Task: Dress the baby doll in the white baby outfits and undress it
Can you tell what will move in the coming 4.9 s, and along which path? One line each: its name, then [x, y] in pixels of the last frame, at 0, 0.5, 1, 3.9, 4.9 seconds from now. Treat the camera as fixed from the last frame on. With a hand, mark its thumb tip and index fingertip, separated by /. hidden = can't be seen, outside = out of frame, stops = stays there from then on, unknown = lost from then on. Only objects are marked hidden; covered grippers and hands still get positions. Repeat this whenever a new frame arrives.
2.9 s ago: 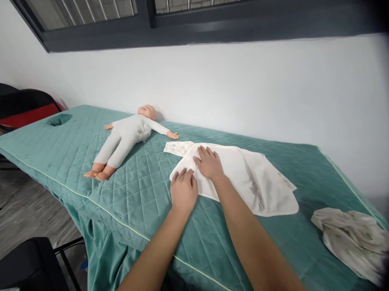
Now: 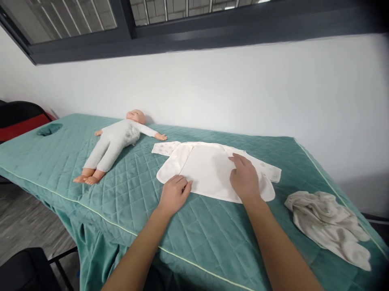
baby doll with white cloth body: [118, 133] [118, 133] [118, 133] [210, 159] [225, 154]
white patterned baby jacket: [214, 170] [218, 165] [210, 168] [174, 163] [189, 172]
left hand: [190, 181]/[186, 192] [193, 175]/[193, 168] [197, 156]/[189, 145] [196, 160]/[200, 159] [179, 152]/[177, 152]
right hand: [237, 170]/[227, 158] [200, 171]/[208, 161] [213, 158]/[227, 152] unknown

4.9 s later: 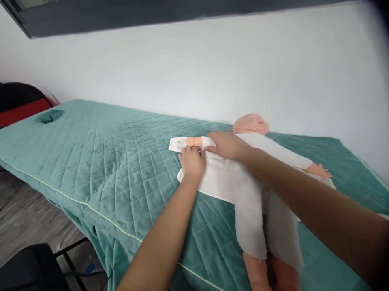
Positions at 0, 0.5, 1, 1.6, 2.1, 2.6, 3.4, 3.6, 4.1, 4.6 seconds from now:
baby doll with white cloth body: [264, 158] [269, 155] [271, 157] [269, 157] [272, 159] [258, 163] [252, 160] [248, 159] [249, 173] [240, 160]
white patterned baby jacket: [216, 176] [217, 175] [217, 176] [218, 178] [217, 176] [216, 174] [289, 196] [283, 199] [297, 209] [276, 200]
left hand: [202, 151]/[199, 151] [191, 148]/[194, 148] [190, 147]/[192, 147] [199, 147]/[202, 149] [198, 148]/[202, 147] [208, 152]/[204, 151] [230, 138]/[230, 140] [231, 136]/[231, 137] [264, 156]/[264, 153] [203, 159]/[203, 156]
right hand: [206, 147]/[209, 142] [209, 147]/[212, 145] [211, 149]/[214, 146] [209, 149]/[214, 146] [220, 139]/[221, 136] [305, 163]/[291, 168] [283, 161]/[276, 151] [273, 162]/[263, 148] [266, 165]/[258, 149] [264, 164]/[256, 150]

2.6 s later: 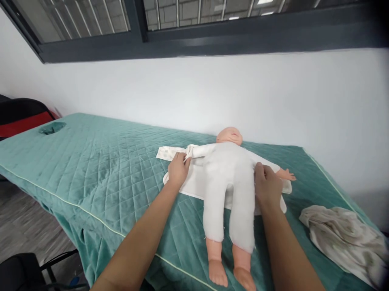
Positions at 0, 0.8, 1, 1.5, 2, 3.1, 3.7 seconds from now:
baby doll with white cloth body: [229, 166] [222, 163] [217, 162] [217, 173] [213, 163] [216, 164] [220, 165]
white patterned baby jacket: [196, 176] [248, 191] [242, 194] [245, 197] [239, 195] [196, 155] [205, 167]
left hand: [189, 157]/[187, 157] [205, 145]/[206, 147] [205, 143]/[206, 145] [227, 159]/[228, 156] [184, 163]/[185, 161] [209, 163]/[213, 161] [206, 146]/[209, 150]
right hand: [262, 165]/[255, 170] [244, 163]/[243, 156] [235, 164]/[233, 154] [231, 166]/[230, 154] [230, 165]/[227, 156] [228, 161]/[225, 153] [229, 159]/[226, 153]

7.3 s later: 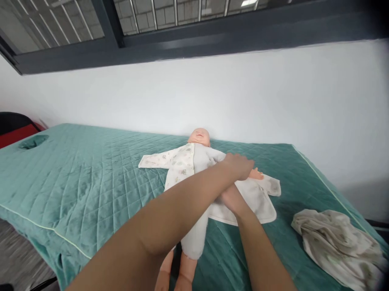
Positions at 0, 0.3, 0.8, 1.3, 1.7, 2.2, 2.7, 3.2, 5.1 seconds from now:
baby doll with white cloth body: [201, 164] [196, 166] [197, 170] [193, 166] [192, 164] [192, 162] [192, 178] stops
white patterned baby jacket: [182, 163] [227, 205] [227, 197] [235, 188] [239, 194] [232, 192] [210, 172] [192, 175] [192, 175]
left hand: [244, 171]/[250, 167] [235, 164]/[242, 161] [227, 161]/[233, 158] [223, 164]/[225, 162] [223, 164]/[225, 163] [224, 163]/[226, 159] [214, 145]/[217, 145] [179, 147]/[180, 146] [157, 188]/[160, 184]
right hand: [209, 178]/[204, 169] [214, 183]/[208, 175] [243, 177]/[250, 181] [284, 168]/[296, 178] [273, 164]/[280, 172] [265, 168]/[270, 173] [217, 184]/[216, 160] [221, 176]/[219, 162] [243, 191]/[228, 185]

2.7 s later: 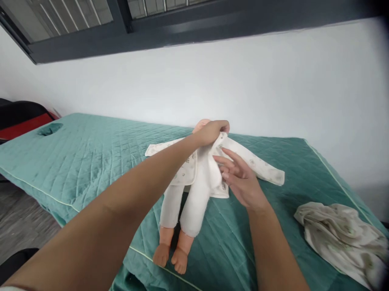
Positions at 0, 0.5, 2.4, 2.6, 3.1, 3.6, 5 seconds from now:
baby doll with white cloth body: [201, 168] [201, 168] [201, 168] [197, 167] [201, 161] [202, 157] [199, 156]
white patterned baby jacket: [216, 162] [197, 163] [197, 163] [198, 164] [201, 157] [203, 152] [208, 154]
left hand: [221, 135]/[224, 135] [186, 137]/[186, 136] [163, 175]/[166, 171] [172, 158]/[179, 159] [185, 143]/[188, 143] [188, 143]/[191, 142] [156, 139]/[151, 134]
right hand: [222, 171]/[223, 149] [226, 164]/[225, 151] [248, 180]/[233, 175] [234, 159]/[220, 161] [229, 146]/[218, 143] [229, 143]/[219, 141] unknown

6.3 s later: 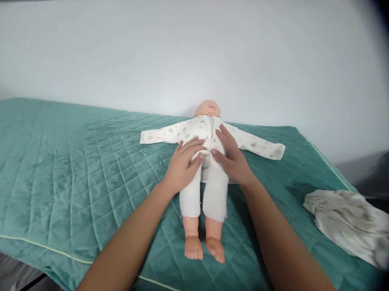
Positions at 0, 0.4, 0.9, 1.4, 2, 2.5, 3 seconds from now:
white patterned baby jacket: [208, 139] [219, 149] [223, 148] [246, 157] [242, 154] [248, 158] [245, 150]
left hand: [202, 158]/[206, 150] [154, 155]/[151, 154] [182, 186]/[182, 179] [191, 201]/[185, 177] [182, 196]/[185, 185] [177, 172]/[171, 168] [169, 170]/[169, 172]
right hand: [211, 152]/[215, 131] [219, 175]/[227, 158] [222, 175]/[227, 165] [279, 177]/[278, 180] [250, 174]/[255, 159] [262, 146]/[260, 147] [250, 161]/[245, 157]

